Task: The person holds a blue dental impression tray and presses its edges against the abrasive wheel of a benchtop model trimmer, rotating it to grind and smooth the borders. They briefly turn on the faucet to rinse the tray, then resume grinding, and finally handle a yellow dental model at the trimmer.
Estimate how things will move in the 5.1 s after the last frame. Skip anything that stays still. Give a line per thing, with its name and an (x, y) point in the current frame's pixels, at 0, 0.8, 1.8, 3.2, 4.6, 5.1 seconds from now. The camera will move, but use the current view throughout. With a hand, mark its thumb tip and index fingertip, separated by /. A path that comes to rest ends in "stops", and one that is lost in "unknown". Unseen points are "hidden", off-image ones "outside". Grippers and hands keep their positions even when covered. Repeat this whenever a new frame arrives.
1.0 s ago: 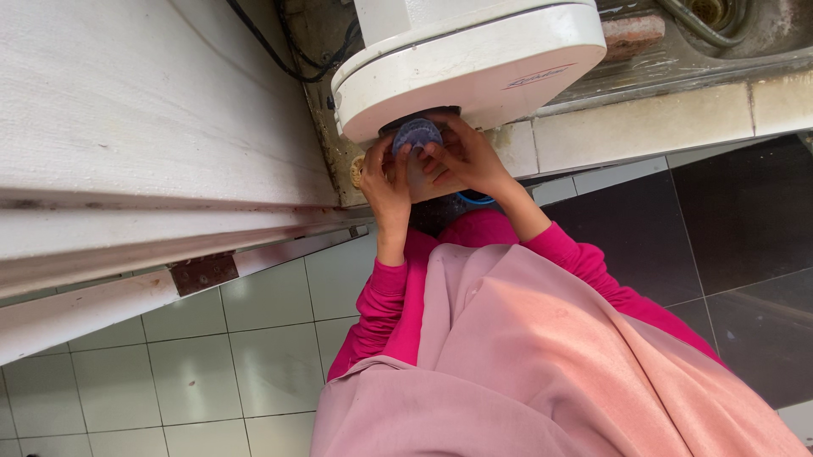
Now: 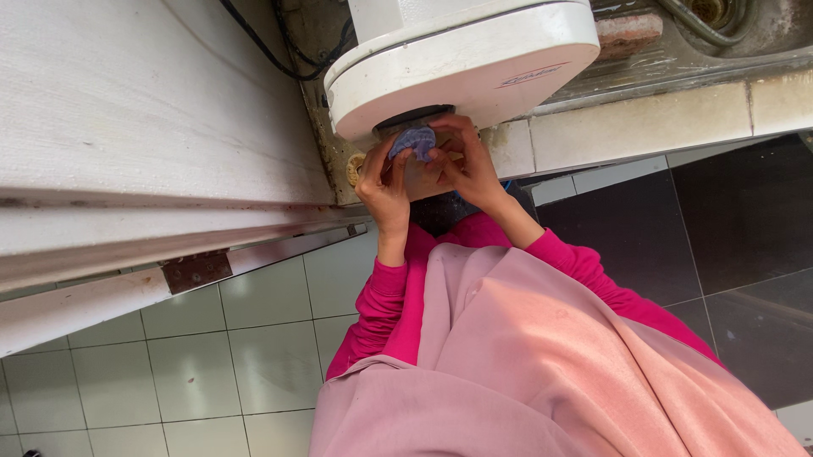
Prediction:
blue dental impression tray: (414, 141) (416, 142) (428, 149) (418, 158) (503, 157) (529, 139)
left hand: (407, 148)/(396, 134) (405, 147)/(399, 132) (411, 164)/(404, 150) (422, 158)/(415, 136) (360, 166)/(350, 149) (361, 163)/(352, 152)
right hand: (432, 154)/(436, 123) (431, 152)/(429, 120) (446, 154)/(441, 137) (437, 146)/(437, 141) (511, 154)/(515, 139) (538, 138)/(550, 135)

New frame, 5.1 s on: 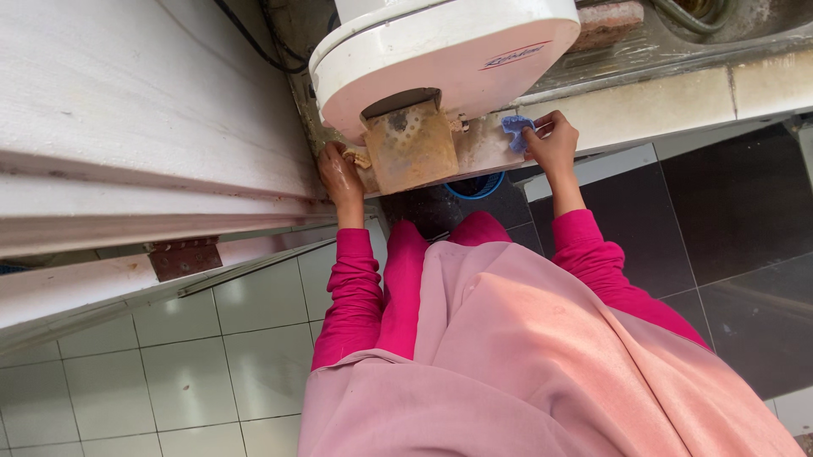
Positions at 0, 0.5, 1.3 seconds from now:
yellow dental model: (356, 157) (344, 168) (409, 125)
left hand: (351, 158)/(341, 147) (345, 177)/(330, 175) (408, 147)/(391, 140)
right hand: (526, 129)/(537, 127) (520, 125)/(534, 121) (451, 134)/(440, 133)

